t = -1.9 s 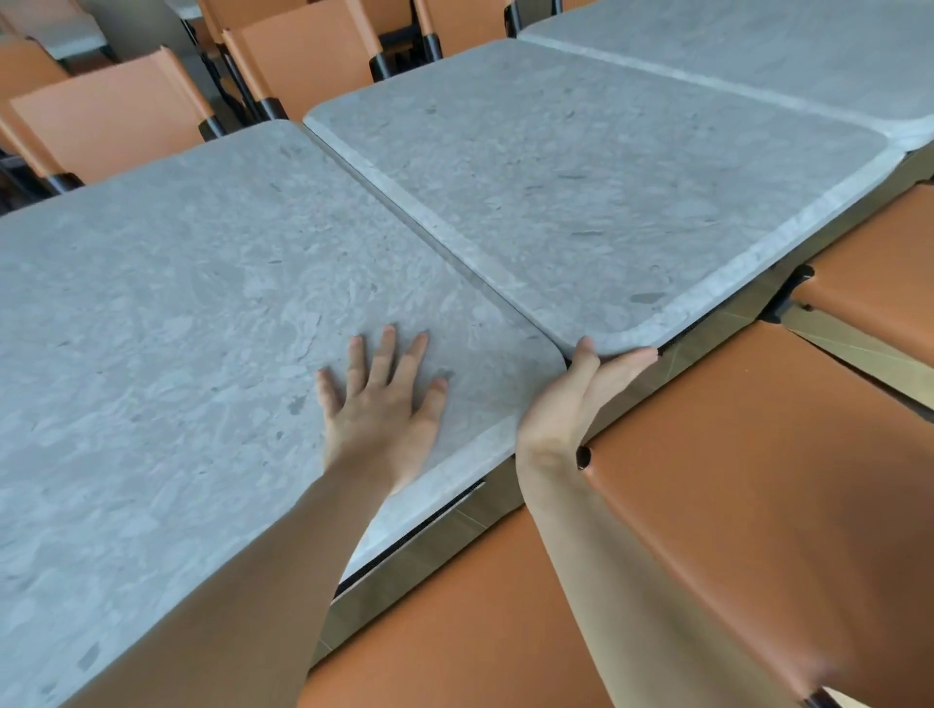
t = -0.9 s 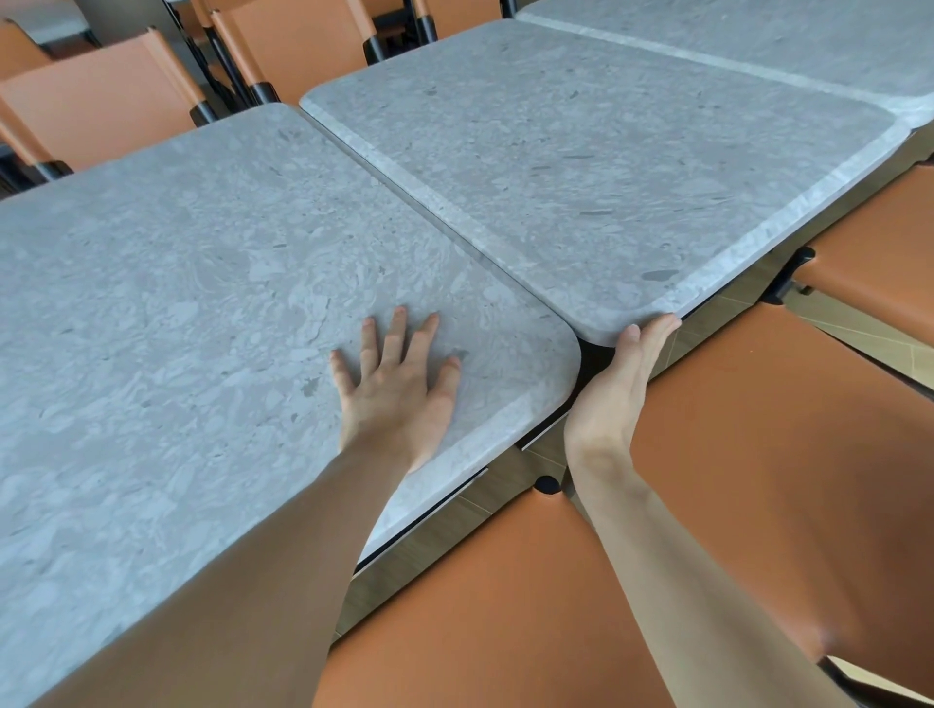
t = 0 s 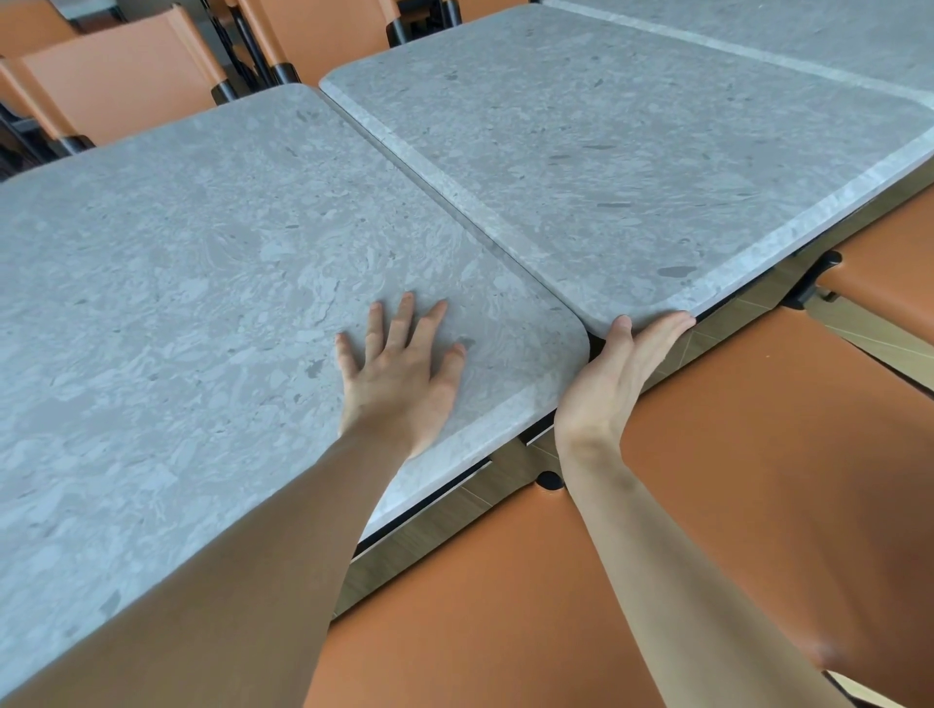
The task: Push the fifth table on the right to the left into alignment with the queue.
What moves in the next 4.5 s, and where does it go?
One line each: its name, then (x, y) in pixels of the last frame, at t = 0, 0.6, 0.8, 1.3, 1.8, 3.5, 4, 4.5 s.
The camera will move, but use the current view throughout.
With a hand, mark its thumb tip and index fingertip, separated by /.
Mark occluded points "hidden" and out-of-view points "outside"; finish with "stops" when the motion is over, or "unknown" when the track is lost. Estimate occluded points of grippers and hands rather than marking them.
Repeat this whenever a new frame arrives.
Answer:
grey marble-top table: (212, 324) (188, 355) (165, 364) (188, 380) (189, 401) (198, 373) (196, 373) (201, 358)
left hand: (455, 341)/(440, 295) (337, 620)/(355, 613) (116, 604)/(195, 573) (183, 555)/(216, 550) (185, 583)/(211, 588) (240, 435)/(203, 395) stops

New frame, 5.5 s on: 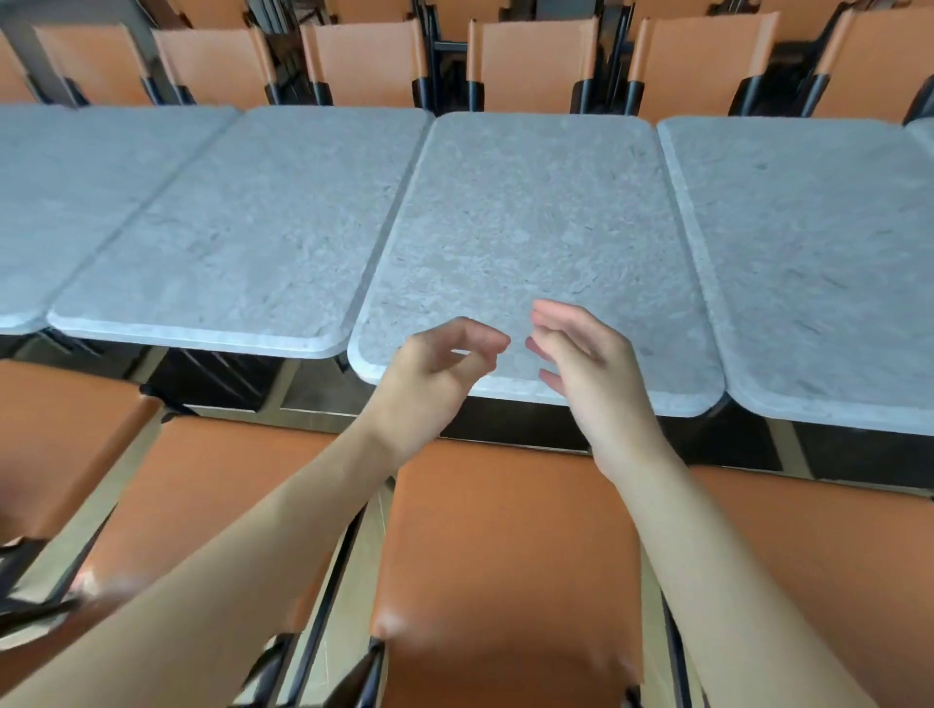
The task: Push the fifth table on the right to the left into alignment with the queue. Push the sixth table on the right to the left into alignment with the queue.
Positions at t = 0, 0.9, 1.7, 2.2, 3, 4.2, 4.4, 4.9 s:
grey marble-top table: (255, 216) (255, 216) (255, 216) (255, 216) (255, 216) (226, 212) (231, 216) (228, 225)

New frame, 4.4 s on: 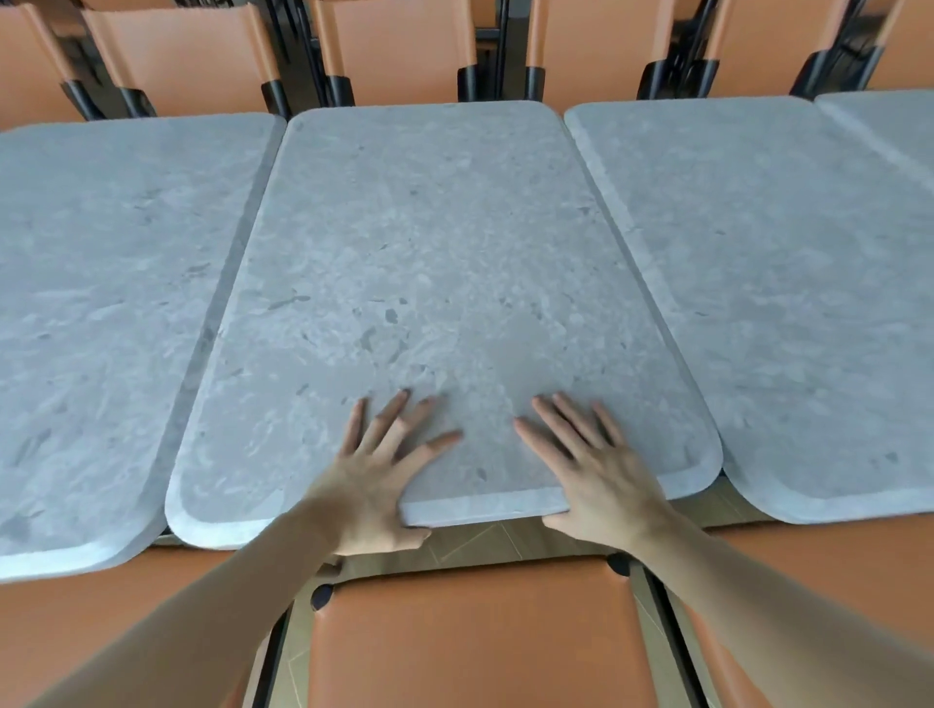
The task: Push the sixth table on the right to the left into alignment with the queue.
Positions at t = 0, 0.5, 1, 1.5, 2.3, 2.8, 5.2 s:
grey marble-top table: (433, 285) (437, 305) (451, 318) (455, 332) (454, 362) (453, 380) (477, 328)
left hand: (427, 536)/(457, 430) (430, 531)/(456, 426) (424, 522)/(430, 425) (390, 511)/(427, 426) (388, 508)/(411, 434) (387, 529)/(413, 452) (556, 418)/(553, 370)
right hand: (553, 542)/(524, 425) (552, 542)/(530, 428) (559, 496)/(546, 413) (574, 490)/(545, 414) (583, 511)/(549, 422) (594, 531)/(556, 443) unknown

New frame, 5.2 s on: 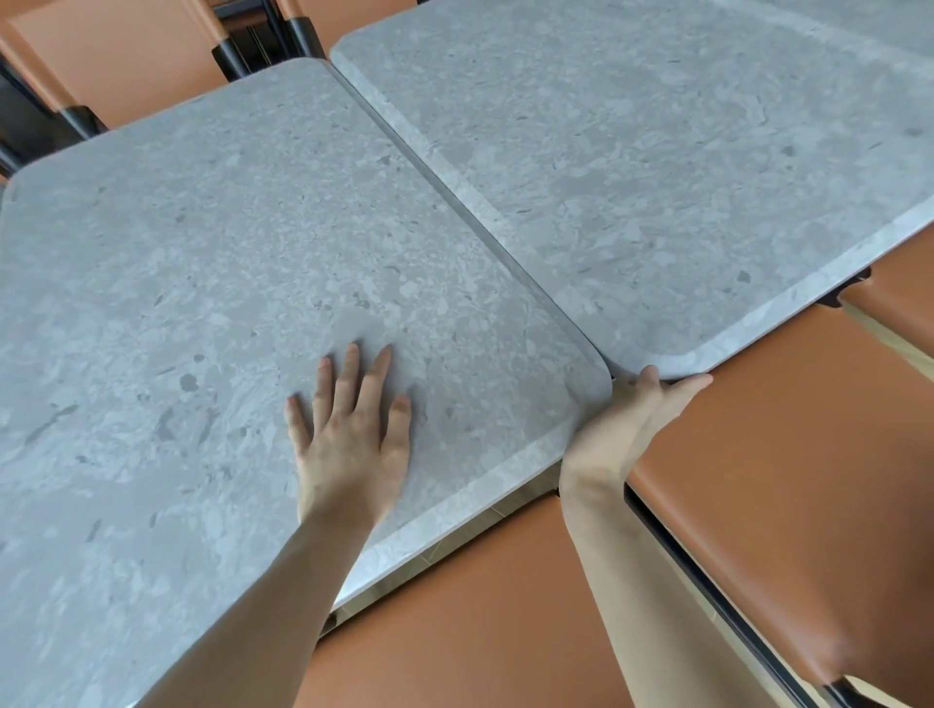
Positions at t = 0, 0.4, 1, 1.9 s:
grey marble-top table: (255, 336) (240, 347) (226, 359) (220, 399)
left hand: (395, 394)/(379, 341) (388, 393)/(382, 349) outside/(224, 705) (147, 643)/(182, 620)

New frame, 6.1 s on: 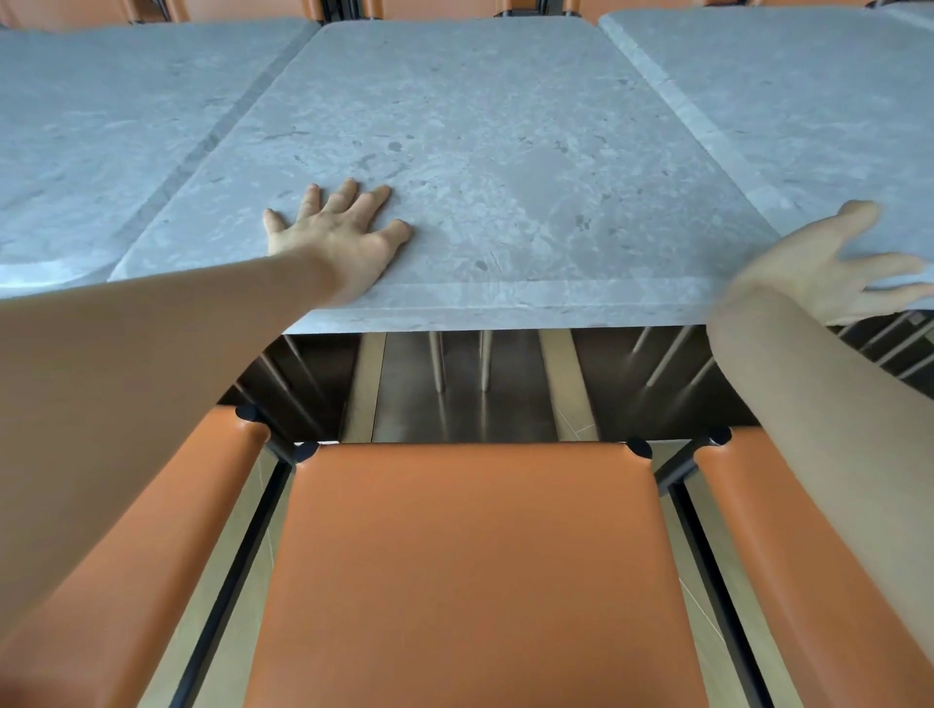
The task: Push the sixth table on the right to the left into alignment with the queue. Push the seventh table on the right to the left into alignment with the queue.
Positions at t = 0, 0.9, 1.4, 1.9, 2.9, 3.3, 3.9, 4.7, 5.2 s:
grey marble-top table: (445, 146) (445, 165) (453, 154) (459, 142) (408, 113) stops
left hand: (400, 219)/(382, 184) (401, 220)/(385, 180) (401, 212)/(383, 176) (377, 279)/(367, 231) unknown

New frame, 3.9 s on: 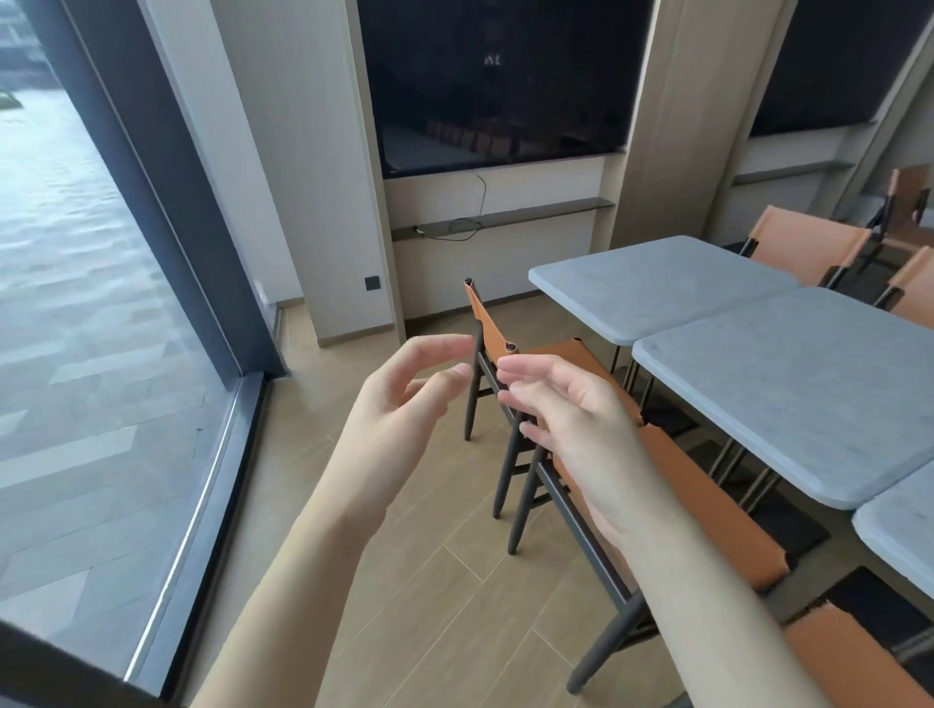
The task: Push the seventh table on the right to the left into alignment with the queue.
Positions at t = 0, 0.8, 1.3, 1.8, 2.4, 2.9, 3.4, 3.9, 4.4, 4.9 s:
left hand: (464, 367)/(483, 340) (381, 177)/(394, 173) (354, 141)/(362, 136) (372, 117)/(379, 112) (362, 104)/(369, 104) (385, 106)/(392, 106) (434, 121)/(440, 123) (512, 113)/(517, 116) (584, 137)/(585, 144) (622, 187)/(620, 188)
right hand: (512, 384)/(494, 362) (413, 187)/(404, 175) (383, 141)/(375, 131) (404, 111)/(398, 105) (414, 110)/(409, 106) (421, 112)/(417, 109) (462, 123)/(457, 119) (537, 122)/(534, 118) (594, 146)/(594, 144) (606, 195)/(611, 193)

